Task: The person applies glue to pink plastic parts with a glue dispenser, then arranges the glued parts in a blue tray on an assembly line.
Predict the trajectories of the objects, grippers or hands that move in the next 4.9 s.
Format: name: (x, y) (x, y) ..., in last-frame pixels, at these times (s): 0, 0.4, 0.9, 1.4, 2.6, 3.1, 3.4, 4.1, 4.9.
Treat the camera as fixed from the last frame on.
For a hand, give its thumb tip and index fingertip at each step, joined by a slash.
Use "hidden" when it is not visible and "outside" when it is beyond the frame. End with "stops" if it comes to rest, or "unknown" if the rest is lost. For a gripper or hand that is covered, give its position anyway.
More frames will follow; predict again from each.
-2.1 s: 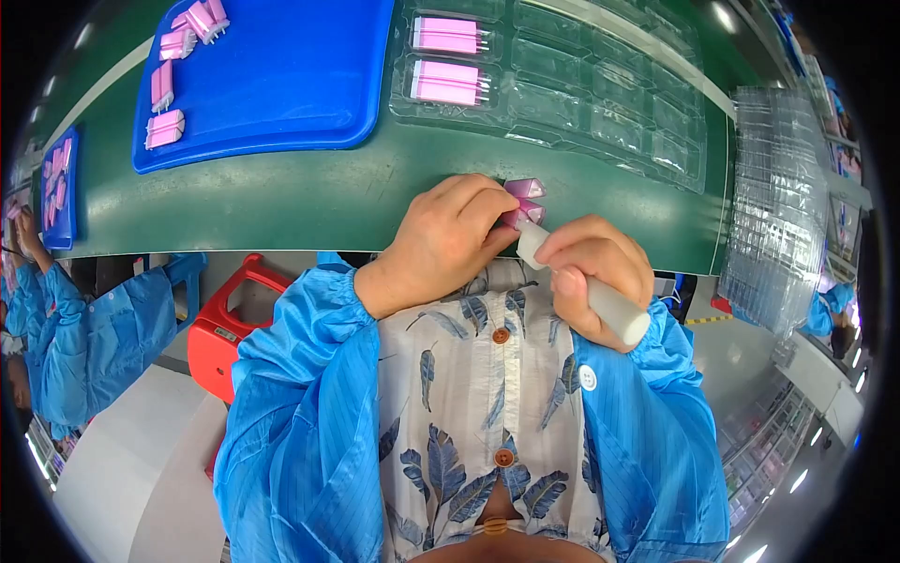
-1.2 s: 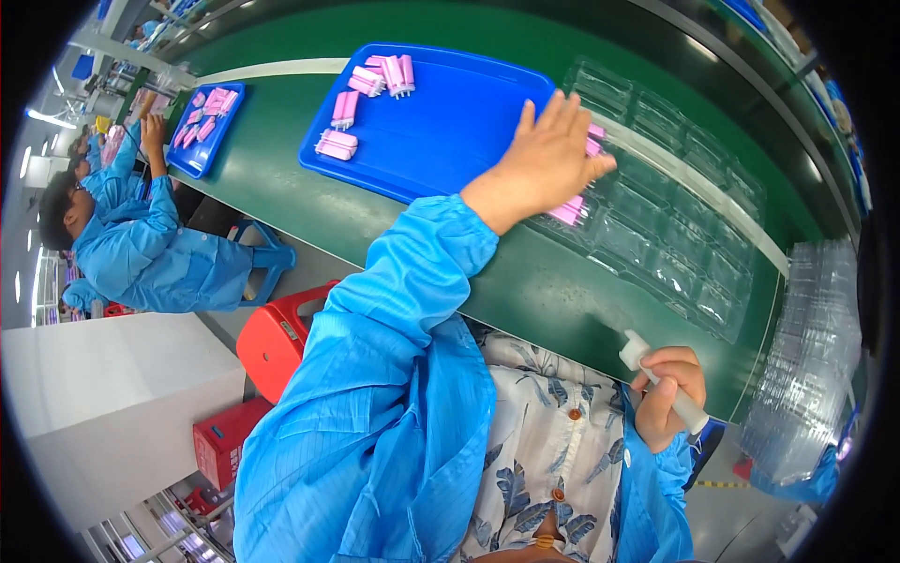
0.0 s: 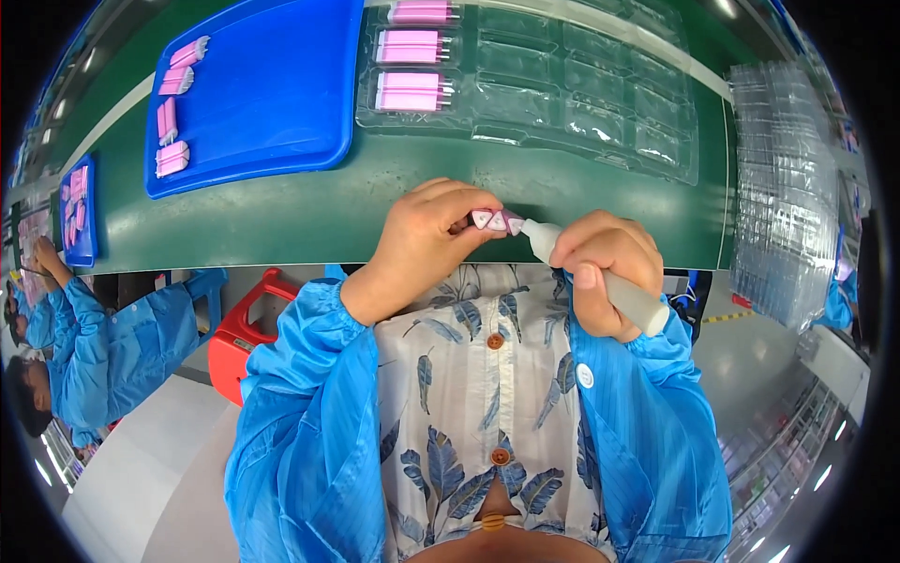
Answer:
white glue dispenser tool: (596, 277) (586, 275) (580, 291) (566, 273) (592, 284) (600, 273) (573, 274) (602, 275) (571, 249)
bunch of pink plastic parts: (495, 221) (497, 222) (497, 218) (498, 215) outside outside stops
bunch of pink plastic parts: (187, 52) (187, 52) (187, 52) (187, 52) (187, 52) (215, 53) (234, 54) (478, 203) (488, 205)
left hand: (488, 235)/(496, 209) (484, 234)/(496, 207) (481, 236)/(489, 206) (482, 237)/(487, 211) (433, 2)/outside (199, 29)/(191, 50) (250, 45)/(239, 37) (481, 217)/(486, 188) (477, 221)/(485, 188)
right hand: (564, 262)/(577, 263) (554, 259)/(568, 264) (542, 274)/(555, 277) (527, 260)/(540, 258) (568, 281)/(573, 267) (585, 266)/(584, 257) (551, 264)/(556, 262) (571, 257)/(581, 259) (536, 238)/(550, 239)

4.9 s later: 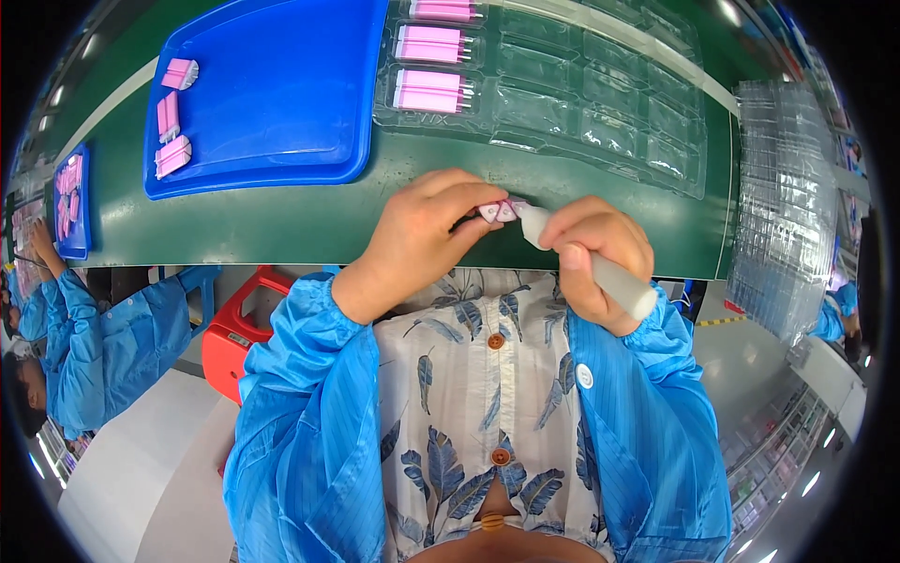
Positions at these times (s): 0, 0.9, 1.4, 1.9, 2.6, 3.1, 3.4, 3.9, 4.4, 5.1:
white glue dispenser tool: (586, 260) (579, 302) (564, 281) (620, 287) (581, 281) (615, 279) (582, 273) (605, 272) (589, 284) (576, 289)
bunch of pink plastic parts: (502, 210) (500, 213) (508, 214) outside outside stops
bunch of pink plastic parts: (179, 73) (179, 73) (179, 73) (179, 73) (195, 69) (506, 193) (521, 214) (509, 214) (515, 215) (511, 204)
left hand: (488, 225)/(499, 193) (496, 239)/(493, 214) (496, 234)/(508, 187) outside (195, 48)/(177, 64) (490, 208)/(515, 169) (510, 231)/(535, 195) (497, 227)/(518, 200) (506, 231)/(507, 204) (500, 233)/(499, 210)
right hand: (553, 248)/(567, 250) (540, 285)/(555, 285) (528, 265)/(543, 266) (592, 280)/(598, 282) (559, 265)/(565, 265) (585, 258)/(592, 259) (550, 253)/(561, 257) (574, 254)/(586, 260) (556, 266)/(570, 270) (534, 276)/(549, 278)

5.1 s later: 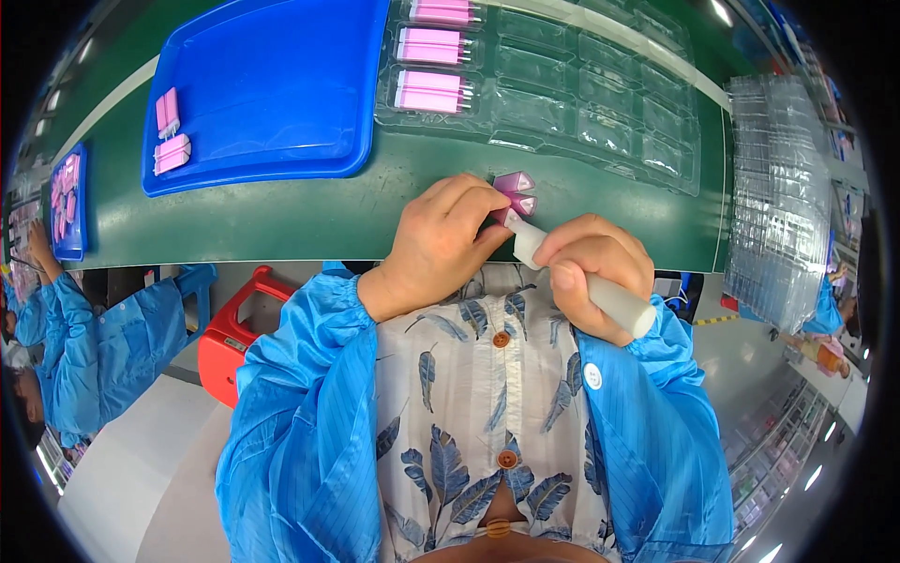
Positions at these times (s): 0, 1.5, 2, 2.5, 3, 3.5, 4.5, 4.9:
white glue dispenser tool: (582, 277) (589, 282) (622, 273) (589, 261) (582, 285) (581, 281) (641, 293) (642, 302)
bunch of pink plastic parts: (513, 198) (532, 108) stops
bunch of pink plastic parts: (167, 111) (190, 83) (501, 209) (501, 218) (512, 217) (512, 216) (543, 202) (612, 122)
left hand: (502, 228)/(501, 204) (197, 75)/(192, 83) (491, 228)/(505, 195) (490, 236)/(504, 203) (504, 237)/(506, 207) (501, 239)/(504, 209) (536, 175)/(559, 174) (610, 142)/(607, 107)
right hand: (539, 266)/(555, 268) (559, 271)/(566, 270) (600, 257)/(603, 263) (551, 243)/(568, 249) (540, 284)/(557, 268) (533, 286)/(553, 267) (610, 316)/(618, 277) (614, 311)/(623, 286)

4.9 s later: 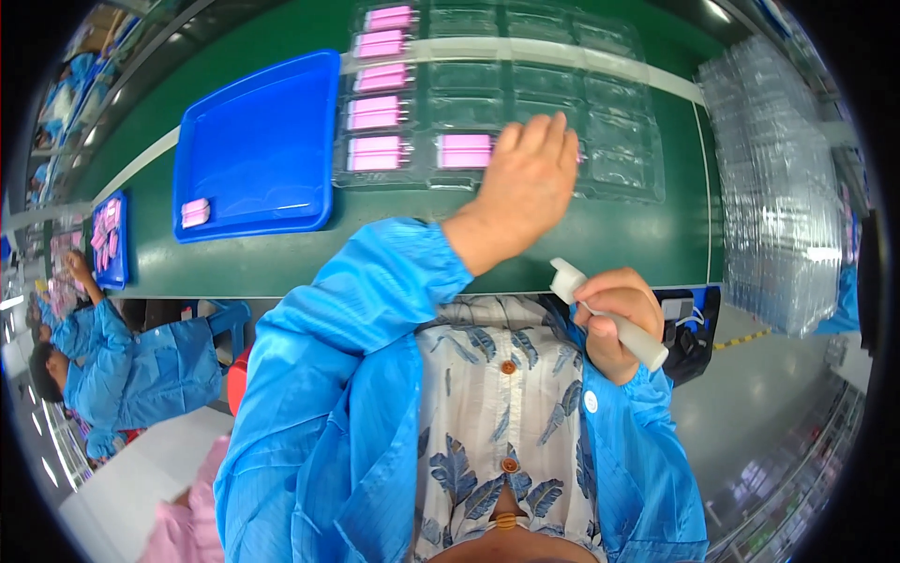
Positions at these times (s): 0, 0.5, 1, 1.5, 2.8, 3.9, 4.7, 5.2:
white glue dispenser tool: (609, 315) (591, 292) (558, 298) (539, 282) (521, 309) (613, 302) (388, 200) (257, 169)
bunch of pink plastic parts: (574, 149) (579, 168) stops
bunch of pink plastic parts: (195, 213) (209, 196) (316, 218) (458, 244) (463, 244) hidden hidden (573, 125)
blue plastic tray: (257, 151) (257, 151) (257, 151) (257, 151) (257, 151) (257, 151) (239, 171) (186, 170)
left hand: (576, 168)/(570, 135) (207, 199)/(207, 167) (356, 232)/(356, 197) (461, 259)/(475, 233) (468, 269)/(458, 245) (616, 171)/(587, 105) (140, 269)/(128, 272) (123, 285)/(120, 287)
right hand: (578, 326)/(590, 303) (586, 300)/(579, 278) (534, 302)/(541, 289) (509, 266)/(524, 275) (485, 309)/(497, 299) (603, 297)/(596, 292) (382, 193)/(351, 188) (256, 171)/(247, 177)

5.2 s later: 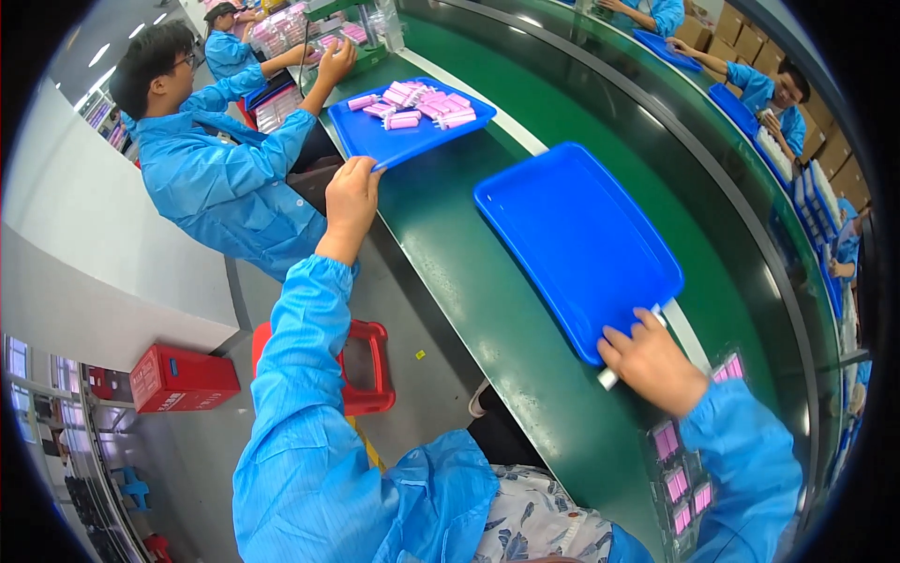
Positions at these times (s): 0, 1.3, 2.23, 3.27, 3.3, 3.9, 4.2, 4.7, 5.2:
white glue dispenser tool: (627, 358) outside outside outside outside outside outside outside outside
blue plastic tray: (579, 249) (439, 77) stops
blue plastic tray: (411, 122) (611, 344) stops
bunch of pink plastic parts: hidden (624, 339) (638, 521) (645, 523) (644, 521) (646, 520) (678, 512) (704, 469) (704, 469)
left hand: (380, 172)/(374, 166) (615, 354)/(615, 336) (631, 521)/(648, 517) (631, 528)/(650, 519) (631, 528)/(648, 519) (627, 522)/(657, 516) (660, 514)/(691, 507) (700, 367)/(700, 356) (654, 356)/(668, 349)
right hand: (625, 356)/(612, 345) outside (661, 552)/(661, 560) (652, 554)/(655, 558) (652, 558)/(655, 561) (641, 549)/(645, 554) outside outside outside/(649, 562)

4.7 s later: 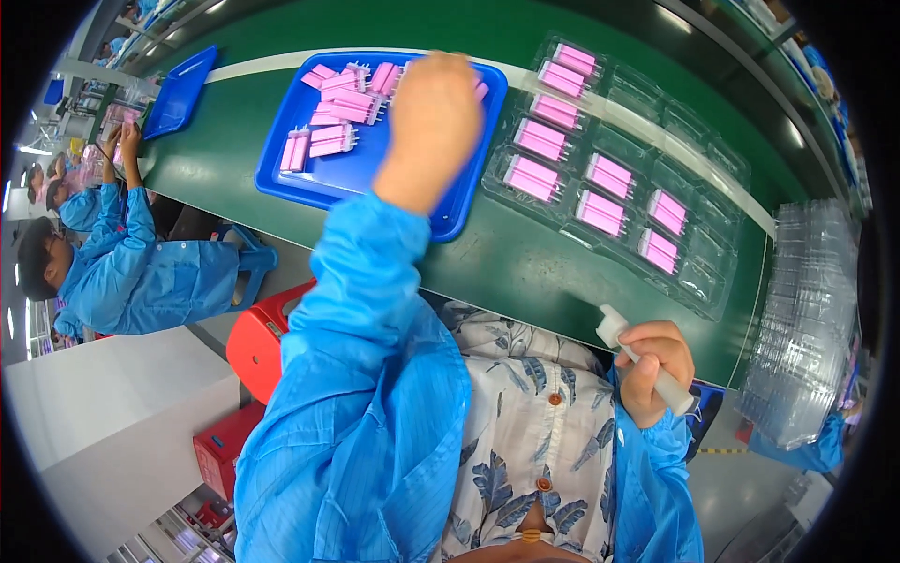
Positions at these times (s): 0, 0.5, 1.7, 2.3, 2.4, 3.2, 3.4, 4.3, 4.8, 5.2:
white glue dispenser tool: (644, 362) (623, 352) (619, 338) (608, 349) (607, 345) (594, 356) (597, 348) (625, 354) (619, 348) (619, 342)
bunch of pink plastic parts: (428, 106) (435, 110) (562, 294) (566, 293) (564, 293) (565, 290) (567, 291) (617, 146) stops
bunch of pink plastic parts: (426, 78) (426, 78) (426, 78) (426, 78) (426, 78) (426, 78) (426, 78) (431, 77) (505, 146) (550, 279)
left hand: (468, 78)/(464, 71) (421, 112)/(432, 94) (538, 296)/(563, 282) (544, 304)/(559, 284) (546, 305)/(559, 284) (543, 310)/(561, 289) (545, 306)/(576, 271) (422, 76)/(429, 59) (493, 161)/(505, 141) (534, 284)/(556, 268)
right hand: (643, 354)/(639, 346) (606, 342)/(609, 340) (597, 321)/(606, 330) (581, 329)/(594, 339) (581, 322)/(592, 333) (546, 353)/(575, 339) (551, 354)/(580, 333) (603, 355)/(610, 345) (595, 344)/(604, 337) (600, 323)/(609, 329)

